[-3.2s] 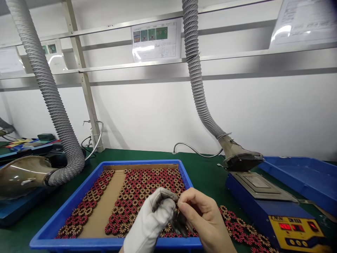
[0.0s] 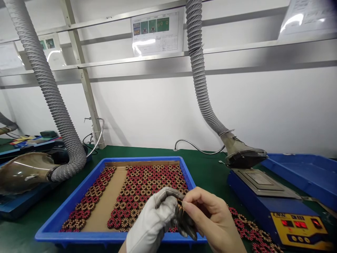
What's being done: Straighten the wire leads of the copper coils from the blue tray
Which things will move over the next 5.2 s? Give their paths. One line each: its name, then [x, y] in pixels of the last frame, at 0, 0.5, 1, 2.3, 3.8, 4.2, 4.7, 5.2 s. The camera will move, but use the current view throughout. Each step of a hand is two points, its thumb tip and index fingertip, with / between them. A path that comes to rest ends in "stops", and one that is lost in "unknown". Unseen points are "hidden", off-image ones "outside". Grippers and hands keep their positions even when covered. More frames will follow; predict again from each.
copper wire coil: [180, 205] [181, 210] [176, 204] [180, 211] [165, 208] [167, 213] [163, 214] [169, 219]
left hand: [176, 195]/[181, 202] [182, 196]/[182, 207] [177, 205]/[186, 198] [190, 210]/[189, 213] [172, 208]/[177, 208] [164, 210]/[175, 208] [161, 207]/[172, 207] [164, 209]/[173, 212]
right hand: [184, 200]/[184, 216] [183, 199]/[186, 216] [185, 198]/[184, 211] [182, 209]/[176, 219] [181, 205]/[174, 205] [184, 205]/[176, 213] [180, 204]/[174, 204] [191, 191]/[193, 219]

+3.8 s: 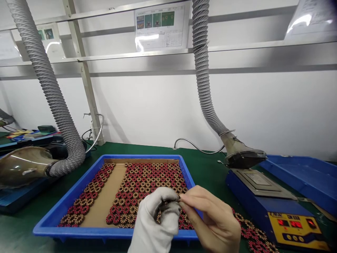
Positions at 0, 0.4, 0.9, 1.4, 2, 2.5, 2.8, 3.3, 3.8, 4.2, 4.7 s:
copper wire coil: [167, 206] [169, 211] [165, 212] [170, 217] [175, 220] [165, 211] [166, 213] [169, 219] [170, 217] hidden hidden
left hand: [174, 207]/[179, 206] [165, 207]/[178, 206] [163, 205]/[174, 205] [165, 206]/[175, 210] [168, 209]/[180, 210] [162, 204]/[173, 202] [166, 207]/[177, 210] [167, 207]/[179, 206] [166, 207]/[179, 212] [169, 211]/[181, 210] [168, 206]/[178, 207]
right hand: [184, 203]/[178, 203] [186, 203]/[179, 211] [182, 202]/[177, 202] [194, 190]/[195, 218] [190, 204]/[182, 216] [185, 205]/[177, 204] [183, 206]/[180, 209] [184, 204]/[181, 206] [184, 207]/[183, 207] [185, 209]/[181, 211] [194, 194]/[197, 217]

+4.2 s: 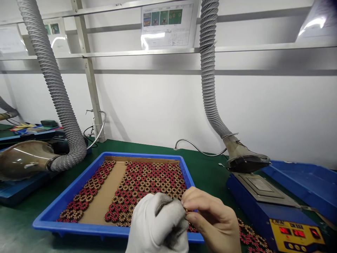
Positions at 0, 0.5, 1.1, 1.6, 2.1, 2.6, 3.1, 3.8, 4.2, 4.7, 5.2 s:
copper wire coil: hidden hidden hidden [169, 216] [171, 220] [171, 224] [171, 223] [168, 219] [167, 218] [169, 220] [171, 222]
left hand: [171, 213]/[183, 213] [169, 208]/[180, 209] [168, 211]/[179, 213] [169, 212]/[181, 216] [169, 213]/[182, 216] [168, 213]/[181, 217] [169, 212]/[182, 216] [166, 212]/[178, 212] [164, 210]/[177, 211] [169, 215]/[182, 215] [170, 217]/[182, 220]
right hand: [188, 213]/[183, 215] [197, 197]/[198, 221] [199, 194]/[198, 218] [187, 213]/[182, 211] [185, 210]/[185, 214] [185, 211]/[186, 216] [184, 211]/[186, 215] [190, 211]/[184, 218] [184, 208]/[182, 210] [184, 213]/[183, 213] [187, 216]/[186, 219]

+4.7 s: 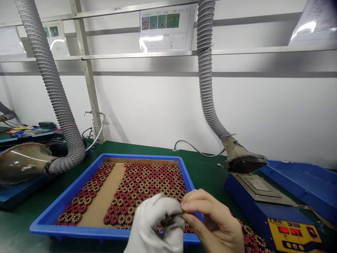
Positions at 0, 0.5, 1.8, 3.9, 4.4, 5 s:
copper wire coil: [167, 220] [170, 223] [171, 228] [169, 197] [163, 203] [175, 196]
left hand: [168, 216]/[181, 216] [169, 218]/[181, 220] [168, 216]/[180, 223] [169, 201]/[171, 203] [164, 197]/[162, 194] [167, 206]/[170, 193]
right hand: [183, 213]/[181, 213] [186, 216]/[184, 219] [194, 201]/[196, 232] [172, 205]/[168, 188] [166, 209]/[165, 191] [178, 188]/[173, 184]

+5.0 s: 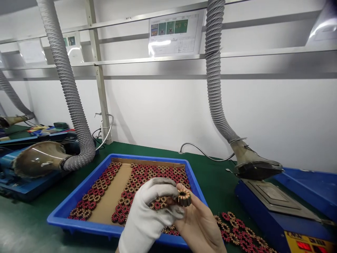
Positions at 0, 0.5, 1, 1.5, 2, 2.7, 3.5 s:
copper wire coil: [184, 198] [176, 204] [174, 205] [174, 209] [173, 204] [175, 202] [177, 199]
left hand: [176, 208]/[180, 195] [164, 191]/[169, 184] [163, 196]/[165, 188] [154, 193]/[158, 186] [154, 195]/[158, 193] [159, 201]/[162, 184] [164, 200]/[160, 171]
right hand: [187, 191]/[182, 186] [178, 197]/[178, 195] [177, 200]/[181, 201] [179, 206]/[183, 203] [171, 210]/[183, 201] [182, 204]/[181, 195] [182, 194]/[184, 194]

